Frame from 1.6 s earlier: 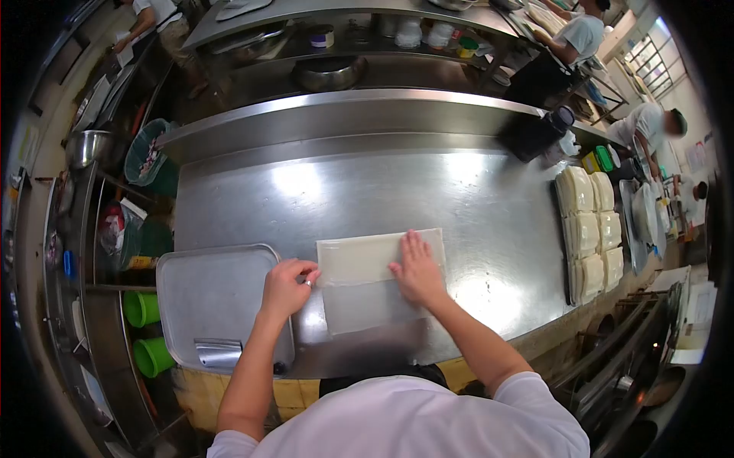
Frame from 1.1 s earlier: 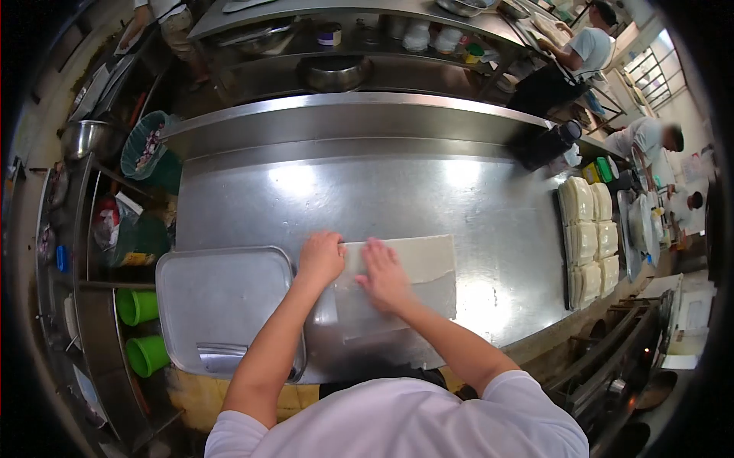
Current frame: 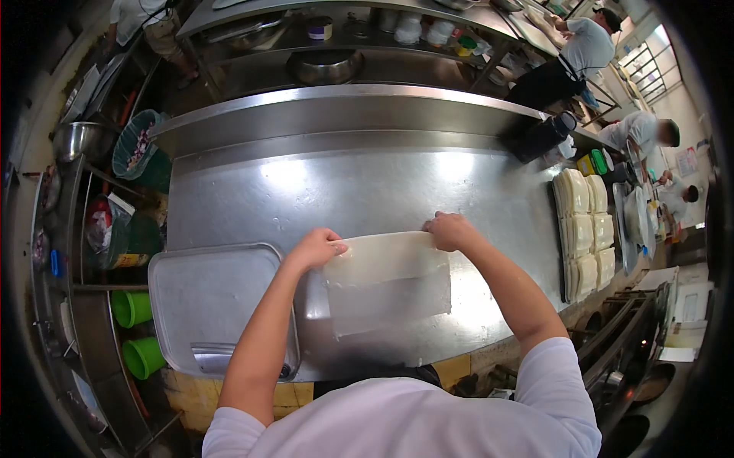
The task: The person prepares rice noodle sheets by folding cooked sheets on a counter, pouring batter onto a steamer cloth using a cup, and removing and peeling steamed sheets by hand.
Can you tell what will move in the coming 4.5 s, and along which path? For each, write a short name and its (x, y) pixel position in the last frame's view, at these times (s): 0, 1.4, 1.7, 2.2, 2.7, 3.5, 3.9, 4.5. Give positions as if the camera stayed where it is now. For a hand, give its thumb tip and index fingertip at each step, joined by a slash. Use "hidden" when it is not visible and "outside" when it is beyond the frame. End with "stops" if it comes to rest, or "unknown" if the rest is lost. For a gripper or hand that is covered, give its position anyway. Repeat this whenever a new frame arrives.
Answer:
folded rice noodle sheet: (387, 275) (393, 316) (392, 312) (391, 309) (423, 318) (309, 364) (141, 297) (202, 314)
left hand: (343, 247)/(337, 246) (332, 332)/(328, 324) (334, 319)/(327, 309) (348, 317)/(341, 320) (403, 329)/(394, 326) (270, 406)/(262, 400) (118, 340)/(117, 339) (240, 338)/(233, 329)
right hand: (436, 236)/(429, 232) (376, 315)/(374, 302) (341, 308)/(343, 302) (416, 342)/(416, 333) (464, 363)/(463, 354) (402, 370)/(400, 358) (234, 371)/(236, 358) (255, 286)/(240, 301)

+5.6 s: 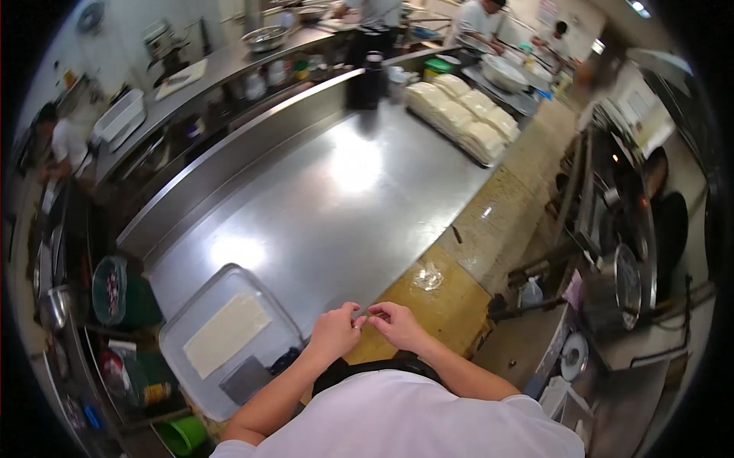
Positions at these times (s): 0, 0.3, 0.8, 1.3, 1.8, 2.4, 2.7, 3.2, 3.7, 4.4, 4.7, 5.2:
long metal ladle: hidden (627, 306) (627, 306) (630, 289) (629, 297) (625, 290) (630, 303) (626, 287) (630, 293) (631, 294) (626, 291) (626, 290)
left hand: (363, 320)/(355, 309) (461, 319)/(454, 307) (571, 319)/(570, 309) (611, 284)/(612, 282) (619, 280)/(621, 278) stops
right hand: (372, 319)/(372, 310) (463, 319)/(461, 311) (576, 321)/(577, 316) (636, 300)/(638, 294) (635, 314)/(634, 318) (628, 313)/(632, 308) (633, 321)/(635, 320) (629, 309)/(630, 309) (641, 309)/(640, 314) (641, 309)/(640, 316) (625, 311)/(629, 311) (632, 309)/(630, 314)

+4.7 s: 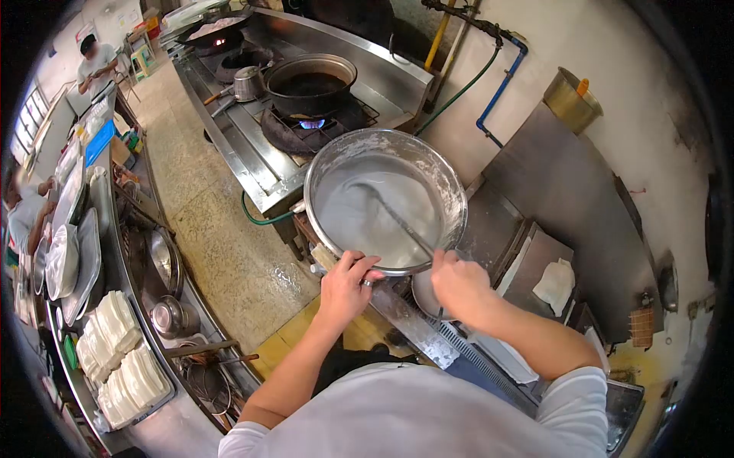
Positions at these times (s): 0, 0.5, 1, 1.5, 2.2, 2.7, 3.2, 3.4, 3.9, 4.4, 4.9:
long metal ladle: (401, 223) (401, 243) (431, 244) (399, 241) (410, 212) (433, 248) (448, 275) stops
left hand: (374, 275)/(376, 260) (376, 273)/(378, 260) (378, 275)/(378, 263) (377, 275)/(378, 261) (381, 276)/(379, 258) (385, 282)/(387, 264) (509, 357)/(514, 345) (529, 369)/(533, 357) (535, 383)/(540, 370) (519, 414)/(524, 402) (539, 416)/(540, 405)
right hand: (443, 281)/(448, 260) (453, 282)/(457, 273) (474, 265)/(483, 264) (439, 292)/(439, 300) (435, 306)/(448, 283) (445, 272)/(457, 253) (526, 352)/(531, 340) (535, 368)/(539, 359) (547, 381)/(548, 371) (530, 424)/(535, 414) (562, 413)/(564, 406)

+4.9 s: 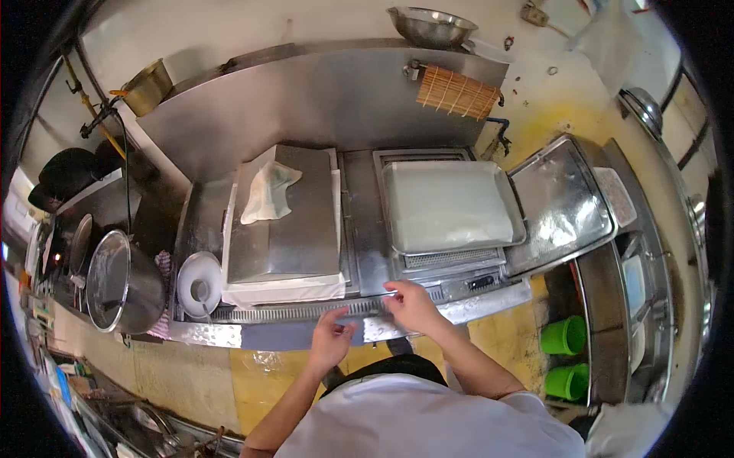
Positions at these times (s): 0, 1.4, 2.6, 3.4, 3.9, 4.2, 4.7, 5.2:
steel steamer lid: (283, 215) (283, 215) (283, 215) (283, 215) (282, 222) (282, 219) (257, 204) (132, 294)
small white towel: (270, 192) (270, 192) (270, 192) (270, 192) (265, 195) (269, 194) (242, 190) (128, 326)
left hand: (355, 326)/(348, 312) (328, 336)/(303, 323) (322, 340)/(302, 324) (282, 351)/(265, 330) (248, 331)/(240, 318) (241, 333)/(232, 322) (210, 341)/(202, 329) (159, 405)/(149, 388)
right hand: (385, 299)/(386, 287) (345, 345)/(327, 329) (356, 345)/(347, 331) (296, 335)/(303, 324) (257, 188)/(274, 188) (261, 188)/(273, 186) (229, 195)/(244, 190) (135, 353)/(133, 343)

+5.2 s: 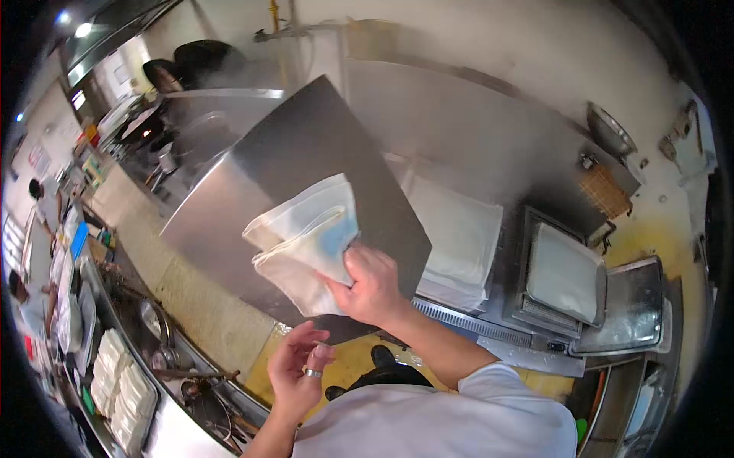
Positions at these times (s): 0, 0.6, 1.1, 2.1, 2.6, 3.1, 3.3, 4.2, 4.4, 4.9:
steel steamer lid: (300, 212) (165, 386) (194, 445) (188, 451) (188, 445) stops
small white towel: (304, 243) (171, 414) outside outside stops
left hand: (320, 347)/(310, 323) outside/(211, 450) outside outside unknown
right hand: (328, 279)/(344, 268) (183, 428)/(174, 423) outside/(170, 457) (155, 453)/(148, 444) (211, 444)/(203, 430) (304, 425)/(303, 405) (354, 414)/(356, 393) (512, 355)/(519, 338) (516, 350)/(523, 335) (532, 297)/(534, 292)

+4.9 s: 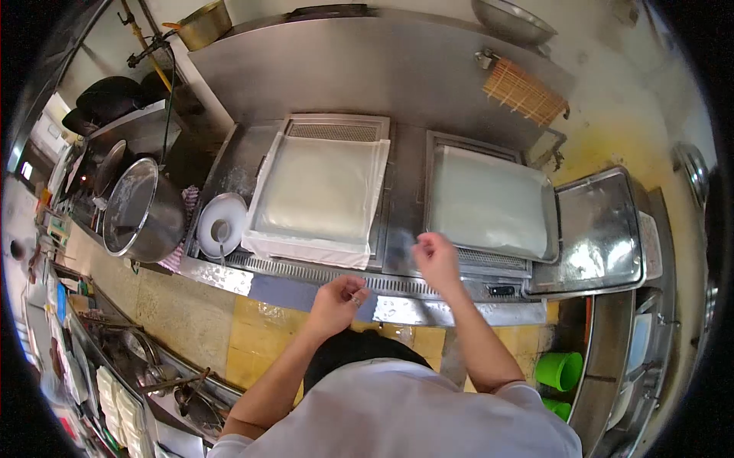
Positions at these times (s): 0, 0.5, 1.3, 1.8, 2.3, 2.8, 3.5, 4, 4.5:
white steamer cloth with noodle sheet: (318, 197) (318, 197) (325, 202) (294, 192) (246, 275) (176, 450) outside hidden outside
left hand: (365, 291)/(363, 286) (288, 208)/(287, 206) (276, 133)/(277, 132) (215, 158)/(215, 156) (133, 324)/(136, 325) outside unknown
right hand: (414, 248)/(420, 241) (437, 192)/(441, 194) (390, 141)/(392, 141) (384, 138)/(387, 137) (302, 196)/(310, 195) (81, 395)/(81, 389) unknown

